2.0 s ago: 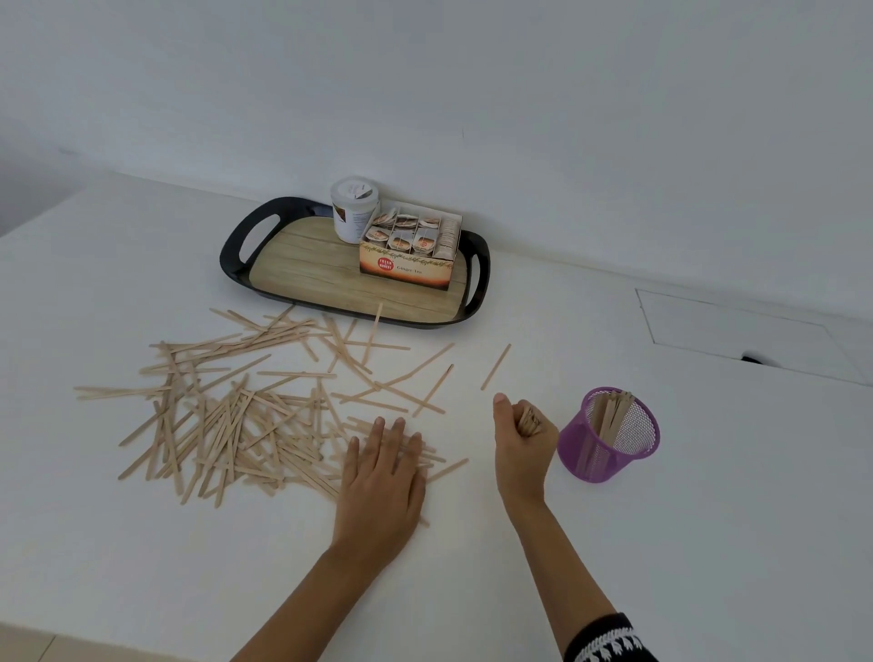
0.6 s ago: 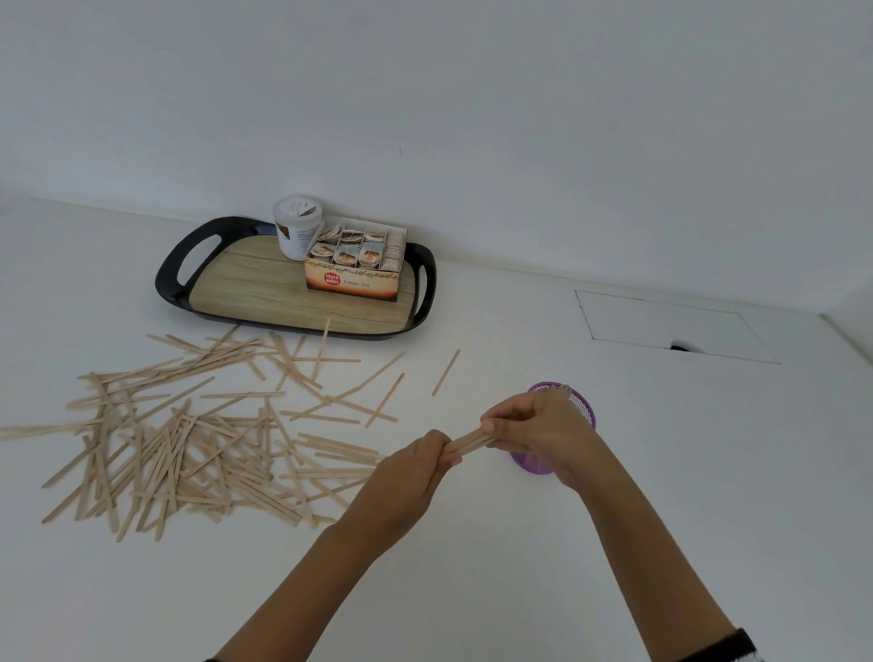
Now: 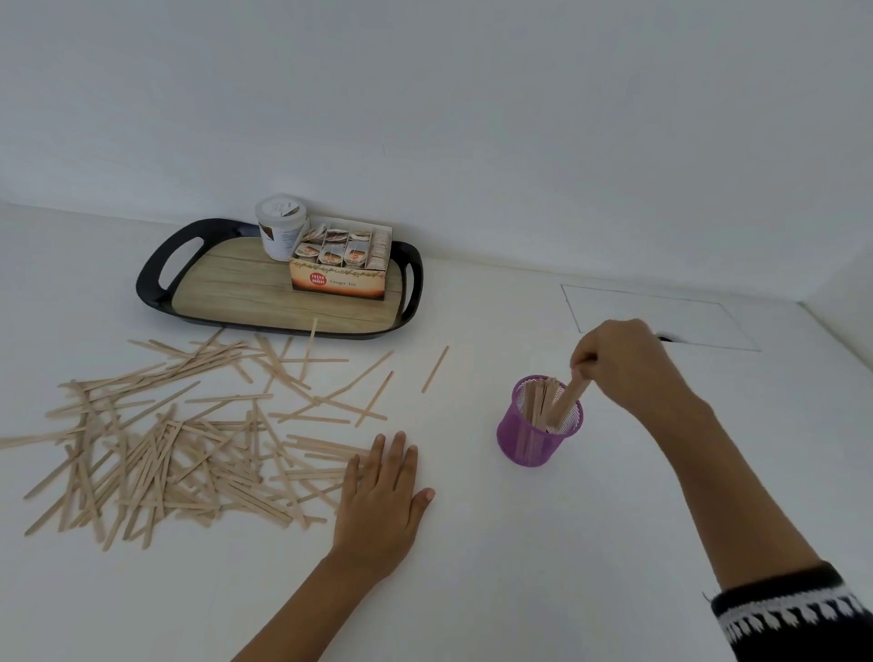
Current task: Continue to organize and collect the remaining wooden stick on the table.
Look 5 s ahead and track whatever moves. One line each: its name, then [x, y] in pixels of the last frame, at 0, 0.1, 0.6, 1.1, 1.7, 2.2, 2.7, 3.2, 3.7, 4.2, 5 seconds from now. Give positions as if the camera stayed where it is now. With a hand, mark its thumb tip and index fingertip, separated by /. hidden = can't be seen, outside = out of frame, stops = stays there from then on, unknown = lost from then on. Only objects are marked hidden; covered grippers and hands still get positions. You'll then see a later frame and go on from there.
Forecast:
bundle of wooden sticks: [567, 397] [561, 403] [547, 411] hidden hidden hidden hidden hidden hidden hidden hidden
bundle of wooden sticks: hidden hidden hidden hidden hidden hidden hidden hidden [230, 423] [226, 405] [223, 360]
pile of loose wooden sticks: [184, 444] [184, 444] [184, 444] [181, 432] [199, 428] [191, 423] [174, 423] [169, 418] [170, 413] [156, 411] [151, 415]
left hand: [422, 480]/[403, 466] [421, 483]/[403, 466] [418, 480]/[405, 468] [289, 460]/[282, 430] [191, 445]/[194, 421] [195, 415]/[207, 405] [131, 453]/[140, 434] [111, 450]/[131, 426] [106, 440]/[136, 434] [100, 438]/[104, 401] [85, 441]/[94, 398]
right hand: [590, 368]/[574, 370] [575, 381]/[561, 384] [553, 370]/[556, 360] [406, 369]/[432, 365] [291, 387]/[308, 380] [238, 433]/[257, 406] [164, 465]/[231, 420] [222, 449]/[242, 423] [250, 427]/[249, 407] [239, 408]/[238, 404] [207, 352]/[191, 374]

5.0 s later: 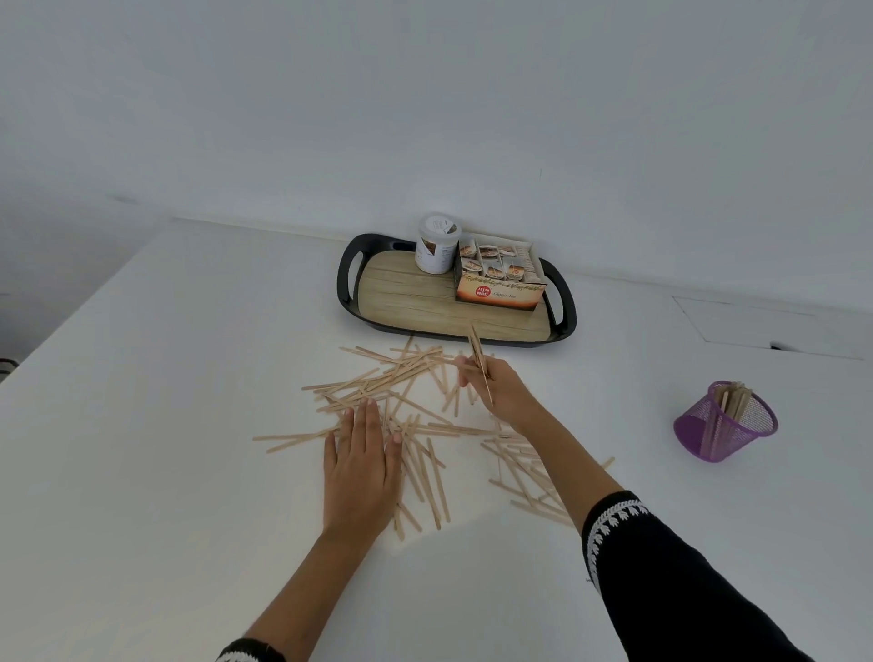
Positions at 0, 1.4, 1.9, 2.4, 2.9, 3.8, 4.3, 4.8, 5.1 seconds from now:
bundle of wooden sticks: [482, 369] [542, 363] [537, 363] [568, 362] [593, 362] [606, 371] [606, 367] [623, 394] [630, 399]
left hand: [392, 438]/[365, 401] [389, 439]/[375, 404] [532, 333]/[520, 356] [558, 343]/[551, 358] [568, 372]/[566, 388] [554, 389]/[583, 375] [566, 369]/[599, 370] [621, 298]/[619, 286] [646, 301]/[645, 287]
right hand: [461, 361]/[457, 380] [525, 330]/[537, 359] [513, 344]/[521, 370] [538, 362]/[562, 376] [572, 333]/[574, 367] [600, 321]/[620, 343] [592, 328]/[616, 358] [584, 366]/[621, 384] [583, 371]/[623, 387]

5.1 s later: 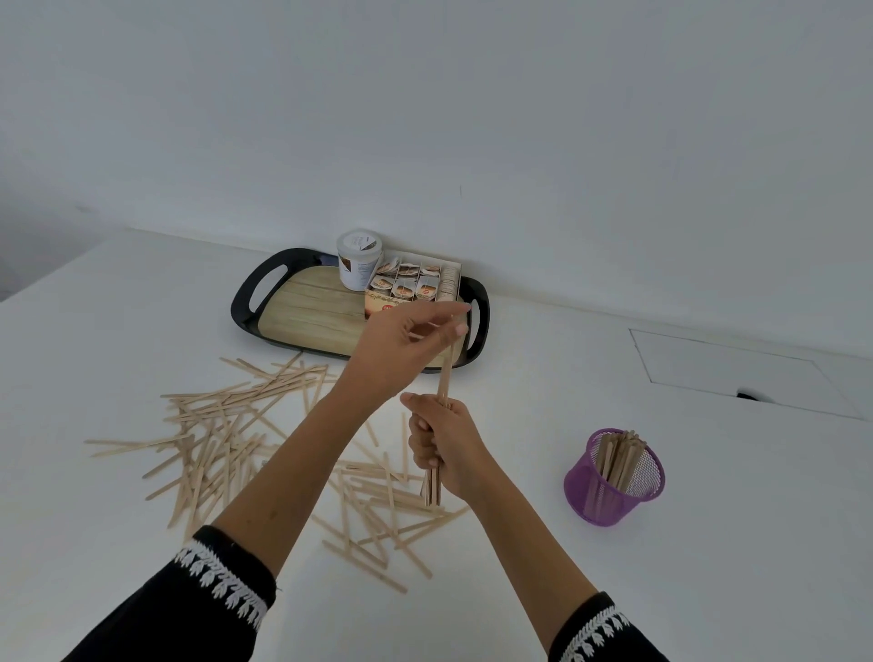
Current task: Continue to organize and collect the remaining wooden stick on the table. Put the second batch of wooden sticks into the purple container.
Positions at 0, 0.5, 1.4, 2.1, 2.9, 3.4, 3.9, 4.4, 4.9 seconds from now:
bundle of wooden sticks: [438, 437] [438, 441] [506, 433] [512, 434] [501, 476] [510, 500] [661, 442] [618, 466] [620, 466]
left hand: [459, 326]/[465, 309] [445, 354]/[457, 333] [383, 492]/[390, 456] [380, 492]/[385, 456] [491, 487]/[479, 520] [494, 506]/[471, 518] [437, 502]/[416, 495] [425, 516]/[416, 490] [424, 517]/[415, 490]
right hand: [405, 401]/[439, 423] [417, 411]/[435, 426] [479, 415]/[509, 449] [488, 419]/[498, 453] [468, 443]/[476, 484] [518, 482]/[516, 476] [685, 416]/[676, 412] [625, 470]/[604, 469] [667, 413]/[641, 400]

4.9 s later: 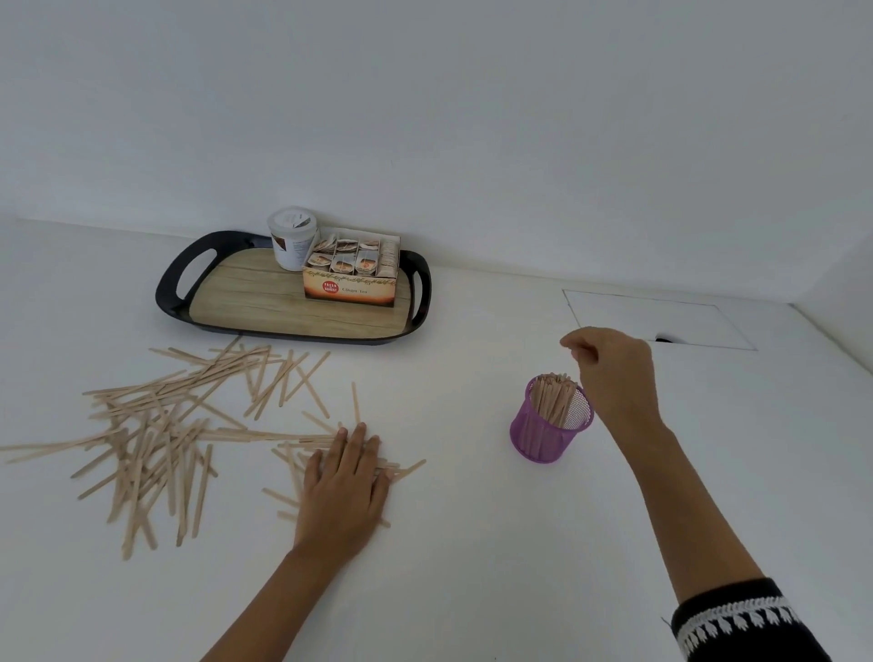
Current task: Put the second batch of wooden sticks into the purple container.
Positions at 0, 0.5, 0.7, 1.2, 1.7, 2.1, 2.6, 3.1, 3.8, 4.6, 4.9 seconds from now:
bundle of wooden sticks: hidden hidden hidden hidden [333, 458] [332, 459] [302, 490] [209, 483] [198, 489] stops
pile of loose wooden sticks: [186, 424] [186, 424] [187, 426] [193, 408] [172, 409] stops
left hand: [379, 476]/[370, 455] [324, 460]/[327, 426] [257, 461]/[257, 427] [211, 469]/[216, 438] [211, 474]/[219, 449] [210, 474]/[219, 449] [201, 466]/[226, 440] [197, 448]/[230, 437] [203, 464]/[218, 461] [198, 464]/[216, 462] [195, 466]/[211, 465]
right hand: [588, 350]/[567, 342] [355, 504]/[395, 435] [314, 526]/[381, 437] [335, 448]/[353, 416] [336, 486]/[343, 495] [349, 485]/[347, 499] [310, 509]/[302, 523] [215, 495]/[197, 511] [277, 460]/[289, 486] [205, 503]/[200, 515] [308, 486]/[309, 488]

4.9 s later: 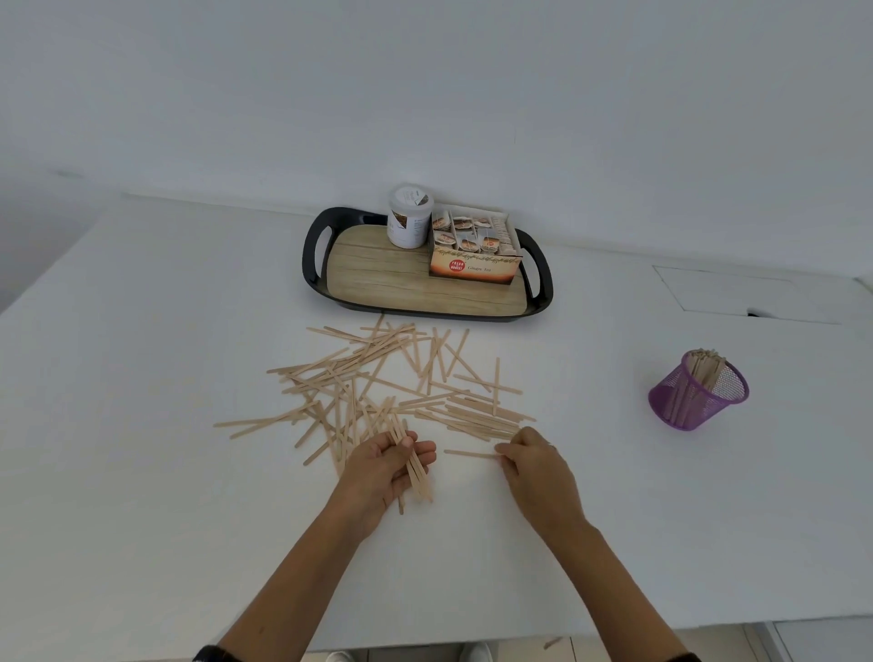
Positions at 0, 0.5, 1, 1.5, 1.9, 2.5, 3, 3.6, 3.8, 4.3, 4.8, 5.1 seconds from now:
right hand: [503, 455]/[497, 456] [474, 462]/[479, 470] [425, 463]/[425, 472] [504, 406]/[509, 413] [509, 404]/[523, 410] [424, 459]/[429, 479] [459, 438]/[465, 452] [467, 428]/[480, 388] [477, 428]/[465, 396] [498, 499]/[495, 446] [493, 427]/[480, 418] [440, 435]/[443, 450]

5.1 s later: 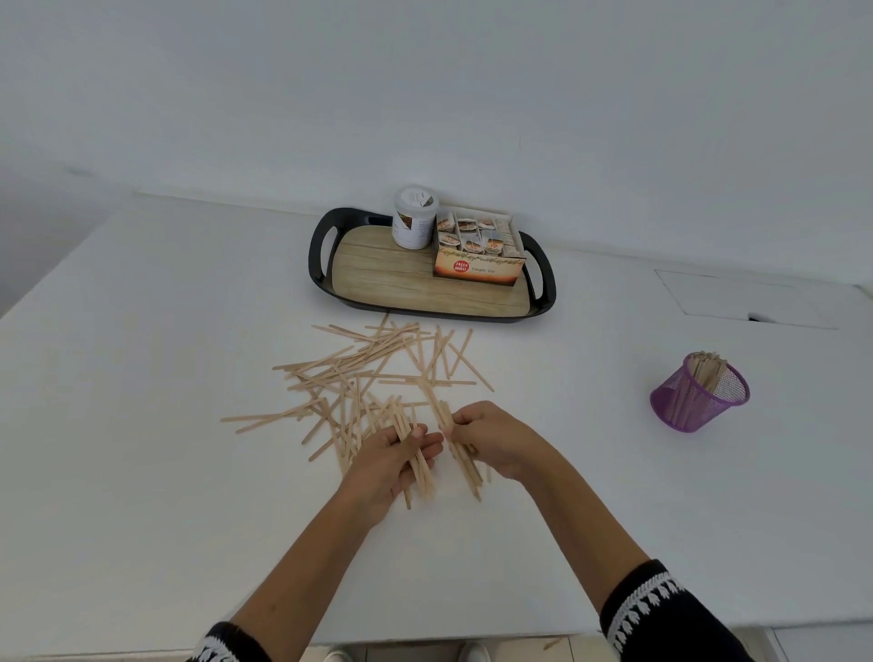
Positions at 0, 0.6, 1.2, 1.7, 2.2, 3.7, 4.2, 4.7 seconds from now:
bundle of wooden sticks: [413, 455] [410, 433] [436, 409] [366, 430] [345, 458] [341, 445] [303, 455] [302, 453]
left hand: [419, 427]/[430, 431] [405, 391]/[418, 402] [476, 381]/[459, 417] [389, 392]/[381, 419] [376, 421]/[381, 432] [366, 426]/[372, 434] [316, 402]/[325, 412] [309, 402]/[316, 412]
right hand: [444, 432]/[448, 447] [468, 398]/[459, 417] [443, 389]/[426, 400] [474, 442]/[482, 438] [481, 457]/[484, 471] [385, 424]/[410, 431] [356, 429]/[394, 398] [403, 429]/[402, 402]

